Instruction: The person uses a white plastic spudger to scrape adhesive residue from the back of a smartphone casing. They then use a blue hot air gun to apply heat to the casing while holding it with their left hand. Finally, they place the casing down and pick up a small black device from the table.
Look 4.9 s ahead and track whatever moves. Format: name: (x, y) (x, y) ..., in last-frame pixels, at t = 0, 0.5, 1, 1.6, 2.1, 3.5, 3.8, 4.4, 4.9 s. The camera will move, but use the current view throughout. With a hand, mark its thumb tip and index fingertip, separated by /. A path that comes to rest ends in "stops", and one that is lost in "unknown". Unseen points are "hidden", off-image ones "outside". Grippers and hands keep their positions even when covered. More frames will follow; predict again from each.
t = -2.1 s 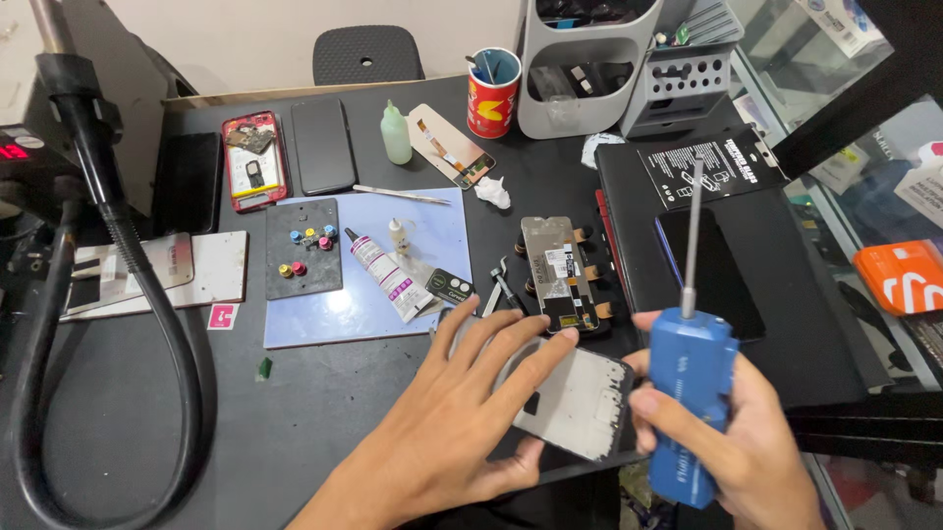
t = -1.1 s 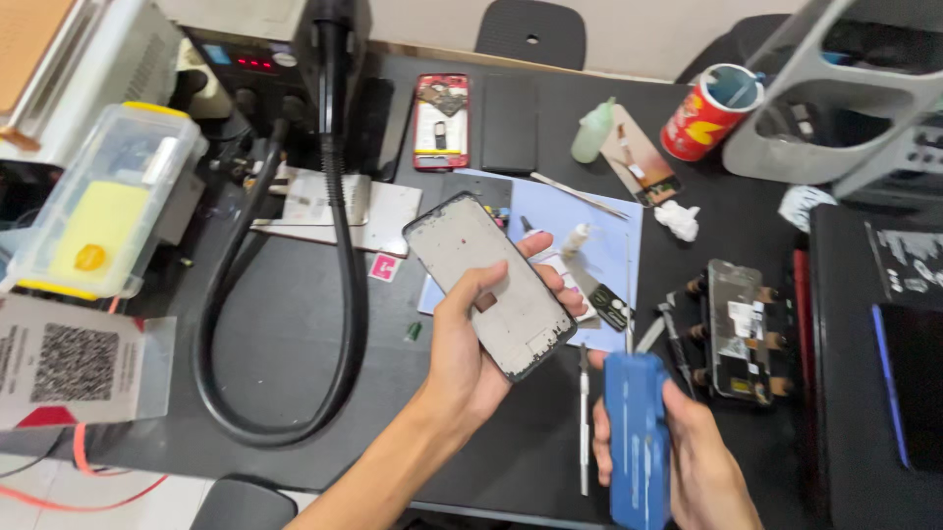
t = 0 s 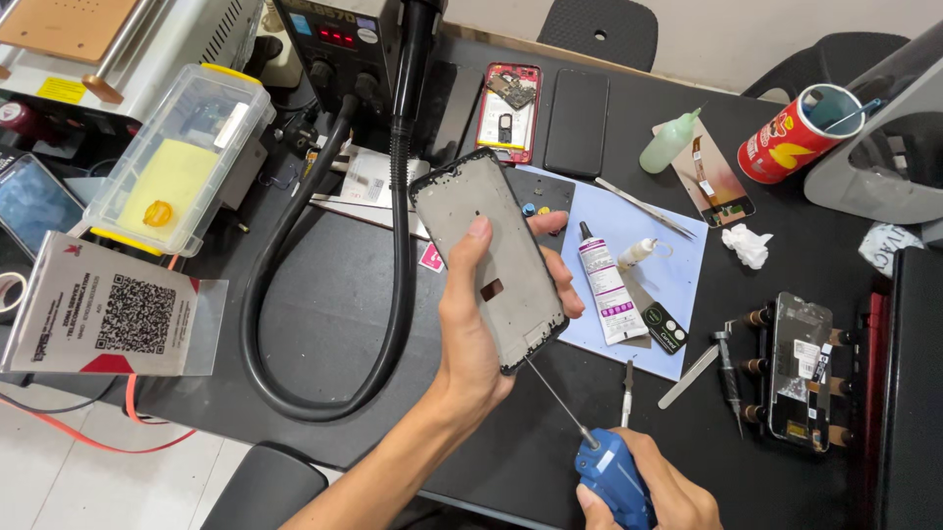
grey phone casing with black rim: (489, 261) (489, 264) (500, 260) (510, 259) (489, 261) (485, 273) (489, 270) (502, 266) (506, 267)
blue electric tool with metal rod: (616, 480) (610, 484) (607, 489) (607, 492) (590, 499) (580, 507) (639, 493) (631, 492) (629, 496)
left hand: (477, 224)/(560, 222) (462, 221)/(556, 223) (447, 220)/(578, 226) (439, 238)/(588, 234) (404, 253)/(572, 224) (398, 277)/(561, 229) (407, 247)/(563, 227) (437, 237)/(574, 236) (444, 237)/(576, 239)
right hand: (585, 480)/(605, 430) (581, 485)/(598, 434) (579, 488)/(598, 436) (579, 495)/(597, 440) (562, 504)/(578, 452) (566, 513)/(562, 468) (602, 500)/(624, 453) (603, 494)/(621, 451) (595, 501)/(617, 454)

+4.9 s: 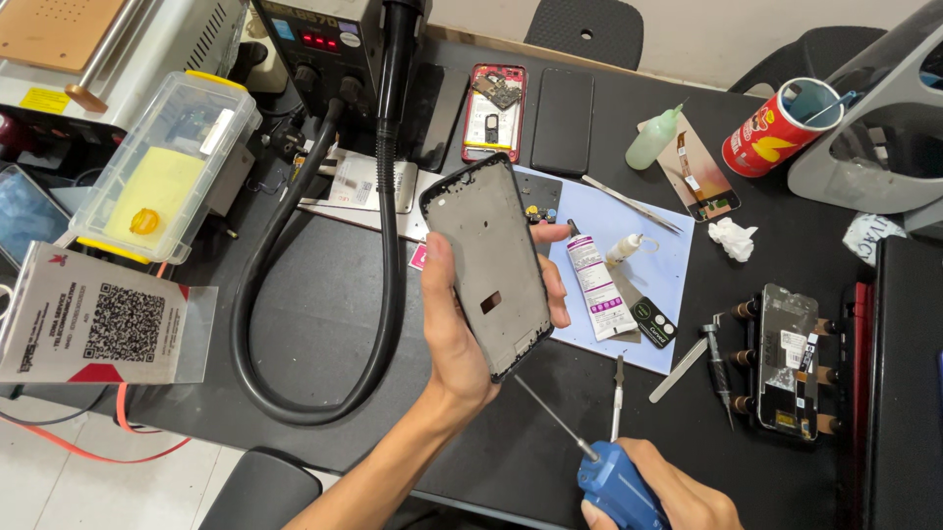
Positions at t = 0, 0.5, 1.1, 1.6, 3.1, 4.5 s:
grey phone casing with black rim: (488, 265) (516, 295) (544, 318) (552, 324) (574, 342) (526, 401)
blue electric tool with metal rod: (622, 490) (918, 468) (887, 467) hidden outside outside
slim silver-white scraper knife: (614, 428) (614, 428) (614, 428) (614, 428) (614, 428) (694, 445)
left hand: (424, 236)/(559, 235) (435, 243)/(564, 256) (464, 251)/(595, 279) (489, 263)/(613, 286) (605, 343)/(607, 295) (527, 393)/(506, 355)
right hand: (588, 496)/(609, 449) (853, 426)/(892, 422) (841, 432)/(881, 413) unknown

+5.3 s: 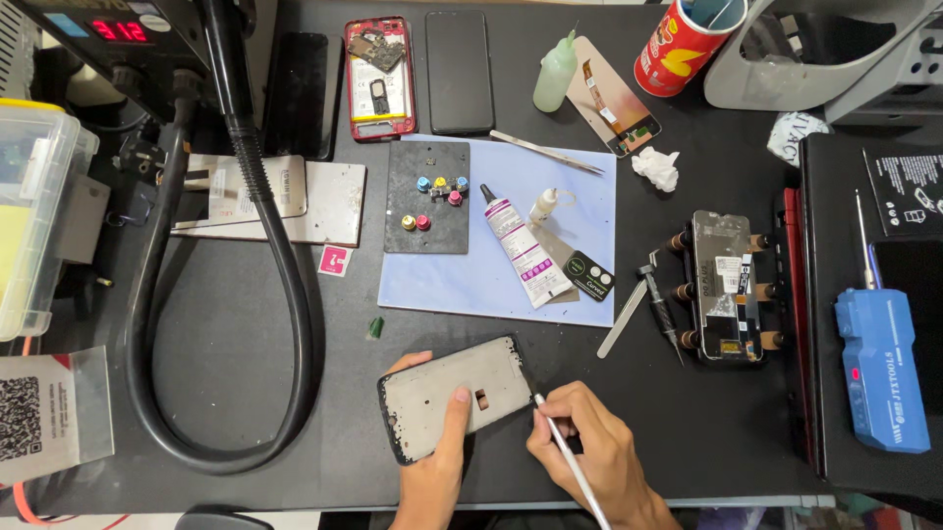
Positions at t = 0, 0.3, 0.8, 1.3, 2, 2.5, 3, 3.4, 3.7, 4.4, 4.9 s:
slim silver-white scraper knife: (566, 452) (570, 450) (571, 451) (559, 445) (557, 445) (577, 426) (574, 437) (569, 433) (565, 432) (556, 420) (556, 419)
left hand: (462, 394)/(426, 356) (462, 394)/(426, 356) (463, 395)/(428, 359) (461, 391)/(427, 358) (452, 381)/(421, 349) stops
right hand: (535, 419)/(550, 408) (537, 417)/(552, 407) (538, 416)/(551, 408) (531, 410)/(545, 403) (533, 414)/(544, 404) (543, 395)/(553, 389) (536, 405)/(550, 399) (535, 403)/(548, 398) (533, 399)/(545, 389) stops

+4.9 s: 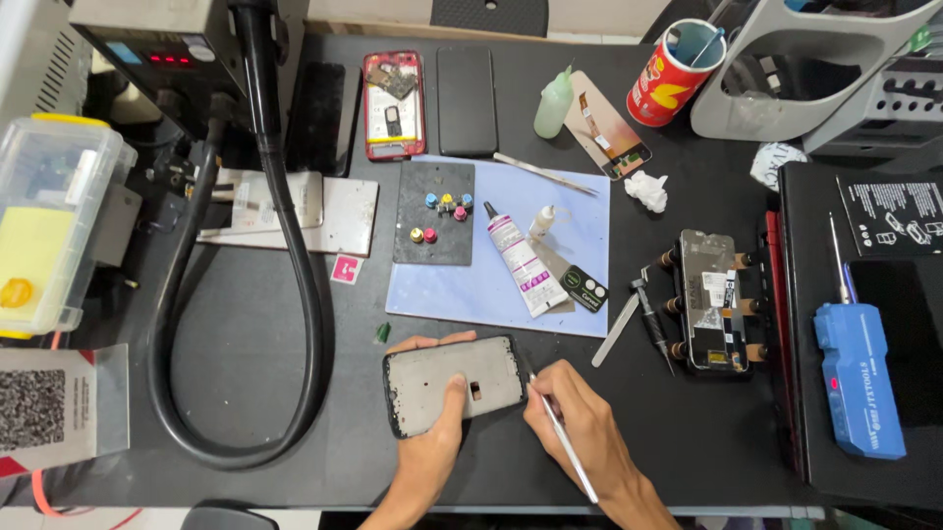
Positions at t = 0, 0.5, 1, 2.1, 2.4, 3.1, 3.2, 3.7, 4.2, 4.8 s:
right hand: (530, 398)/(542, 392) (529, 403)/(542, 398) (530, 398)/(544, 392) (524, 404)/(535, 393) (524, 405)/(536, 398) (524, 402)/(536, 395) (524, 402)/(535, 395) (524, 403)/(537, 397) (523, 398)/(534, 392) (542, 384)/(555, 376)

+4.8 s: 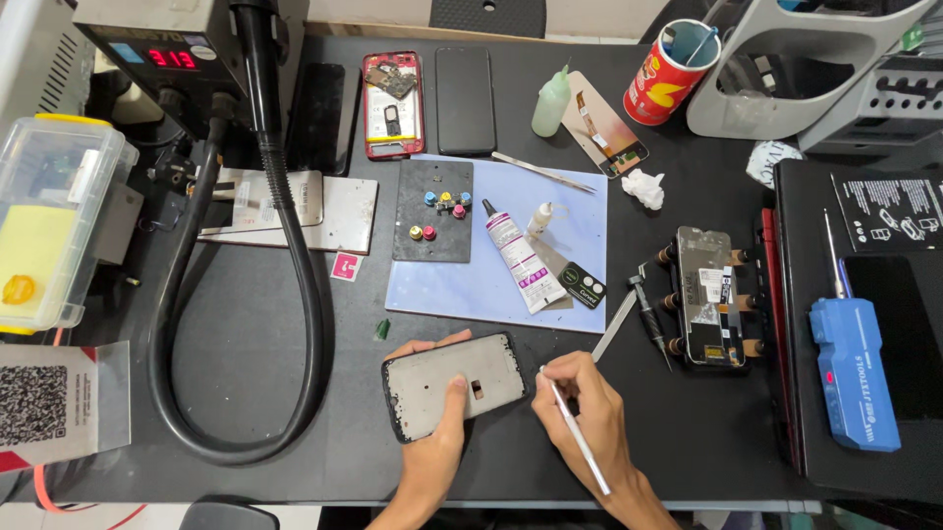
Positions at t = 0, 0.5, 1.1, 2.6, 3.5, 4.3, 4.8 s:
grey phone casing with black rim: (454, 386) (455, 407) (460, 413) (444, 399) stops
slim silver-white scraper knife: (569, 418) (582, 385) (585, 395) (559, 444) (545, 453) (547, 452) (544, 438)
left hand: (458, 379)/(433, 349) (458, 401)/(431, 367) (462, 404)/(439, 366) (450, 389)/(422, 357) stops
right hand: (539, 381)/(551, 372) (533, 371)/(533, 355) (543, 364)/(548, 370) (523, 410)/(534, 401) (513, 416)/(525, 405) (516, 415)/(526, 405) (514, 404)/(524, 396)

